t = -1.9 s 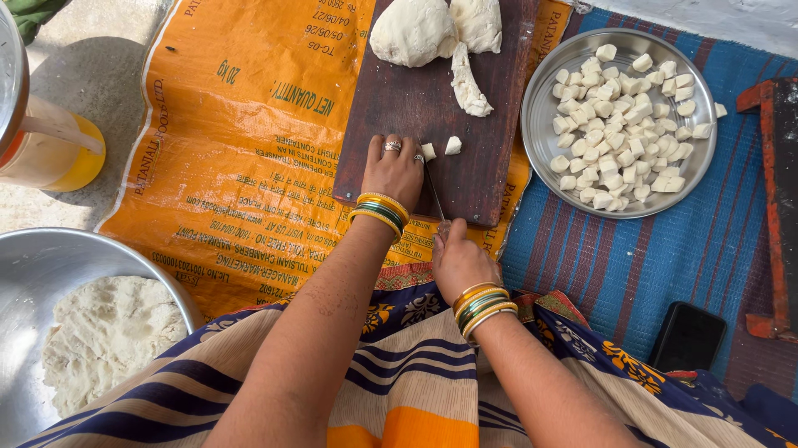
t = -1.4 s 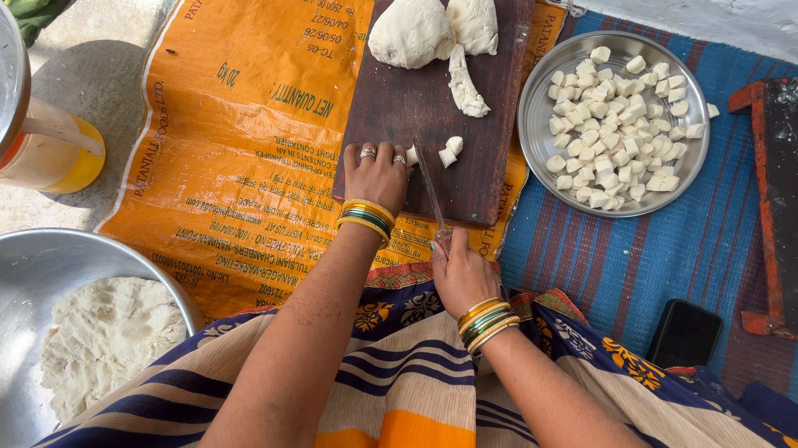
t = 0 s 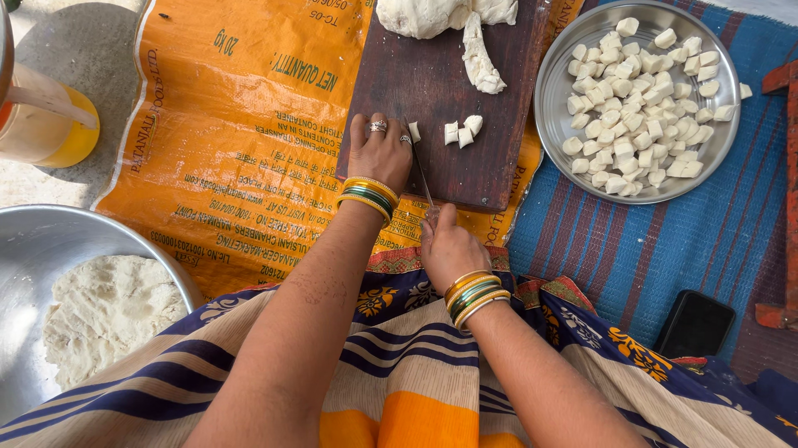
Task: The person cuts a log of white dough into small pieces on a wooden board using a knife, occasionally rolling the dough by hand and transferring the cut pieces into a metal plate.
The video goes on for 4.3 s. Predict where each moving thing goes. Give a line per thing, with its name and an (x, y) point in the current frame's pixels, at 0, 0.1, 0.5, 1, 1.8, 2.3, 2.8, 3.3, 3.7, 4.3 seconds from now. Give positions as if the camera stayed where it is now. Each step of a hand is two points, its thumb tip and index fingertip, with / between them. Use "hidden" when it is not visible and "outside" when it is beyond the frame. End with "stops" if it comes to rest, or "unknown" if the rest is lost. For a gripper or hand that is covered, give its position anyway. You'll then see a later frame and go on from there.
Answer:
kitchen knife with reddish handle: (429, 199) (429, 201) (447, 206) (420, 199) (408, 207) (430, 203) (403, 208) (435, 192) (437, 164) (437, 164)
short white dough log: (399, 134) (400, 137) (392, 137) (395, 132) (382, 139) (380, 154) (378, 145) (360, 129) (369, 128) (386, 127)
small bunch of cut dough pieces: (464, 131) (464, 131) (454, 133) (452, 131) (452, 131) (451, 137) (451, 133) (441, 134) (446, 135) (533, 111)
left hand: (394, 150)/(394, 138) (398, 150)/(398, 131) (388, 158)/(381, 125) (383, 154)/(383, 133) (372, 154)/(368, 135) (381, 172)/(363, 122) (368, 163)/(371, 152) (360, 137)/(356, 124) (401, 143)/(402, 106) (532, 119)/(512, 94)
right hand: (425, 225)/(446, 219) (423, 223)/(443, 217) (438, 229)/(459, 220) (416, 221)/(435, 215) (407, 234)/(429, 228) (426, 222)/(445, 217) (405, 238)/(427, 229) (440, 221)/(457, 198) (473, 179)/(483, 145) (537, 121)/(541, 93)

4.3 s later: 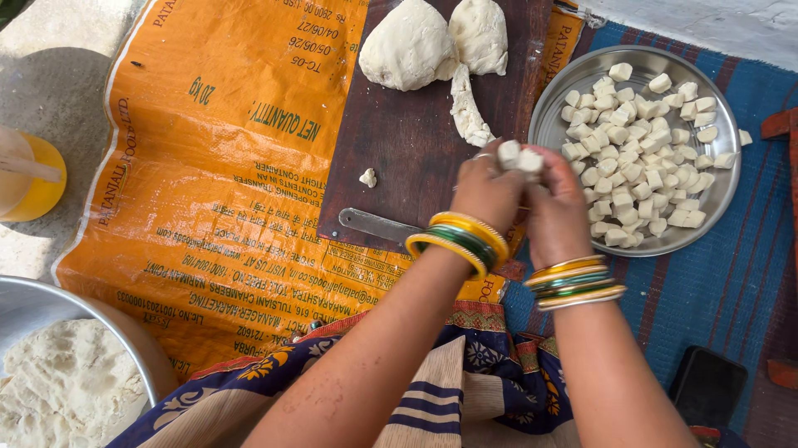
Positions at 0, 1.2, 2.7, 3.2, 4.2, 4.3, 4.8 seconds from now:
long strip of white dough: (466, 109) (461, 177) (532, 189) (476, 198) (518, 160) (497, 169) hidden
left hand: (517, 175)/(497, 144) (419, 139)/(432, 137) (489, 154)/(499, 133) (466, 167)/(483, 197) (474, 111)/(515, 92) (483, 146)/(533, 114) (439, 207)/(434, 190)
right hand: (522, 177)/(526, 147) (504, 173)/(498, 168) (575, 90)/(539, 156) (505, 154)/(501, 146) (584, 101)/(532, 144) (542, 139)/(511, 151) (441, 218)/(436, 187)

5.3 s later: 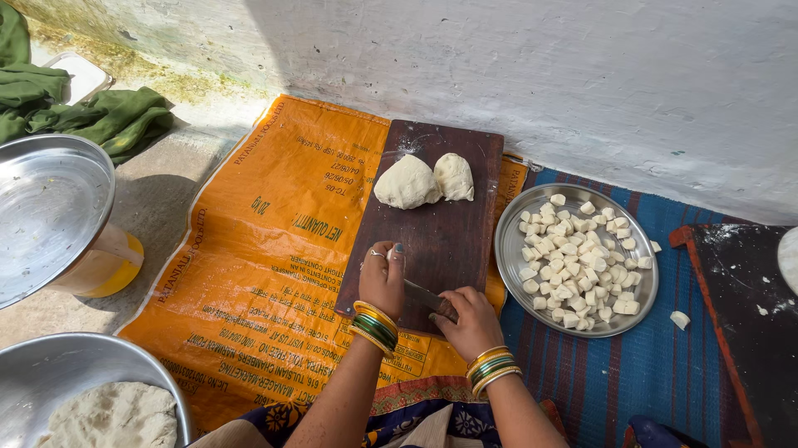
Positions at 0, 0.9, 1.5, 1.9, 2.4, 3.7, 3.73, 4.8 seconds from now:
kitchen knife with reddish handle: (434, 302) (492, 269) (489, 270) (484, 273) (480, 271) (473, 263) stops
long strip of white dough: hidden (404, 230) (406, 282) (408, 243) (407, 285) (403, 260) (404, 261) (403, 273)
left hand: (397, 253)/(399, 255) (448, 228)/(418, 185) (447, 293)/(424, 251) (453, 242)/(426, 204) (444, 302)/(426, 265) (422, 230)/(387, 203) (424, 234)/(392, 205) (431, 267)/(426, 237)
right hand: (436, 319)/(442, 297) (473, 275)/(474, 277) (471, 283)/(472, 290) (465, 277)/(471, 279) (464, 276)/(470, 279) (459, 275)/(466, 276) stops

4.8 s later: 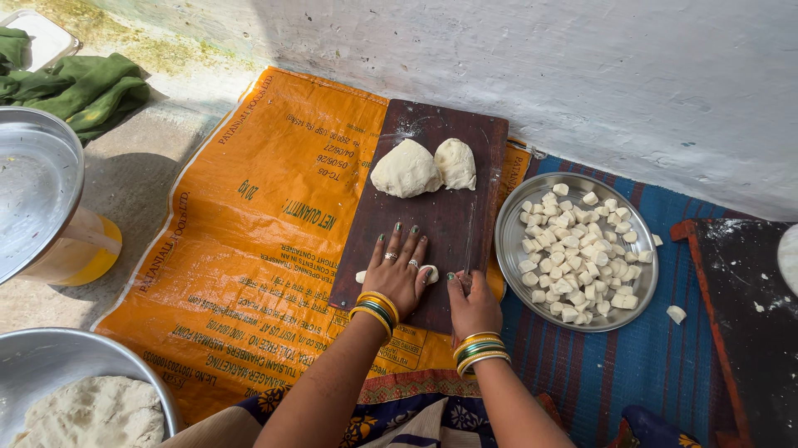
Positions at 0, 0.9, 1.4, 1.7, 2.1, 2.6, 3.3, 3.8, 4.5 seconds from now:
kitchen knife with reddish handle: (469, 264) (432, 286) (432, 286) (432, 286) (432, 286) (432, 286) (432, 286) (437, 279) (450, 293)
long strip of white dough: (397, 275) (381, 275) (405, 275) (415, 280) (407, 288) (423, 302) (412, 258) (382, 234) (391, 259)
left hand: (427, 270)/(422, 237) (363, 221)/(370, 240) (380, 219)/(400, 255) (405, 223)/(412, 226) (370, 228)/(393, 243) (422, 225)/(422, 249) (391, 229)/(392, 228) (400, 233)/(381, 231) (418, 269)/(416, 251)
right hand: (452, 278)/(461, 280) (402, 303)/(407, 270) (407, 296)/(413, 293) (410, 310)/(412, 297) (410, 307)/(411, 296) (416, 325)/(407, 304) (399, 297)/(398, 269) (449, 297)/(456, 269) (454, 320)/(462, 297)

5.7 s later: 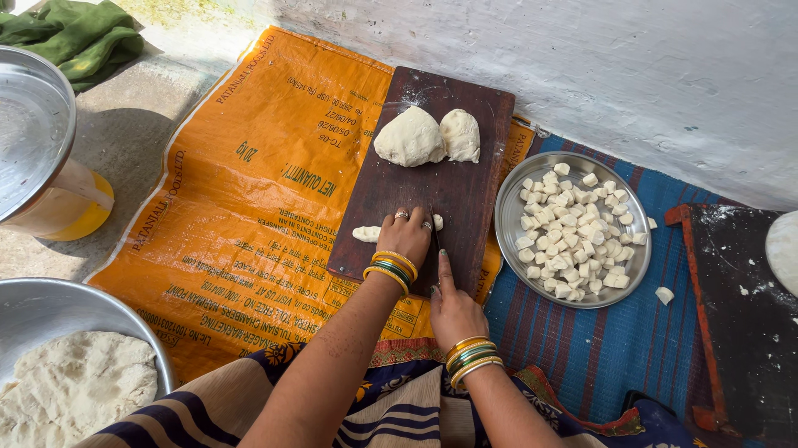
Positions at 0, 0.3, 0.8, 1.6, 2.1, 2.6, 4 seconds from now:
kitchen knife with reddish handle: (440, 259) (448, 264) (434, 263) (441, 265) (423, 264) (427, 266) (409, 272)
long strip of white dough: (395, 229) (399, 228) (389, 236) (387, 235) stops
long row of cut dough pieces: hidden hidden (456, 230) (449, 226) (445, 227) stops
left hand: (423, 234)/(420, 234) (427, 237)/(422, 217) (409, 236)/(409, 221) (415, 239)/(410, 212) (404, 238)/(402, 223) (400, 239)/(398, 212) (387, 244)/(387, 235)
right hand: (435, 293)/(449, 249) (439, 300)/(459, 259) (428, 307)/(440, 262) (434, 303)/(449, 261) (421, 306)/(430, 263) (420, 305)/(434, 264) (407, 314)/(414, 271)

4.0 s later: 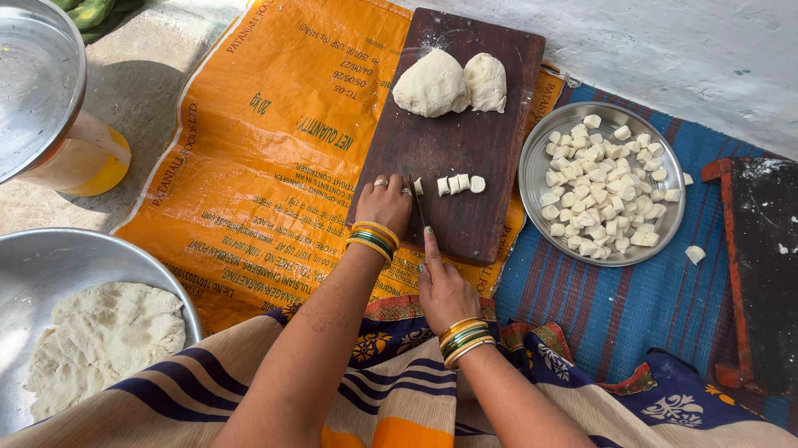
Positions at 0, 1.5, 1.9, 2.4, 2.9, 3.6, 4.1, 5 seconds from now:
kitchen knife with reddish handle: (425, 229) (430, 230) (409, 233) (406, 232) (402, 236) (412, 232) (401, 235) (447, 241)
long strip of white dough: (397, 190) (389, 195) (388, 194) (386, 195) (378, 195) (383, 190) (379, 192) (390, 146)
left hand: (402, 201)/(402, 192) (400, 207)/(389, 176) (384, 204)/(381, 190) (384, 209)/(380, 190) (373, 209)/(373, 195) (380, 199)/(381, 178) (377, 202)/(381, 196) (428, 198)/(424, 158)
right hand: (423, 273)/(431, 229) (423, 266)/(438, 223) (409, 276)/(415, 231) (404, 269)/(412, 225) (405, 279)/(409, 234) (410, 270)/(419, 225) (404, 277)/(404, 229) (480, 214)/(479, 190)

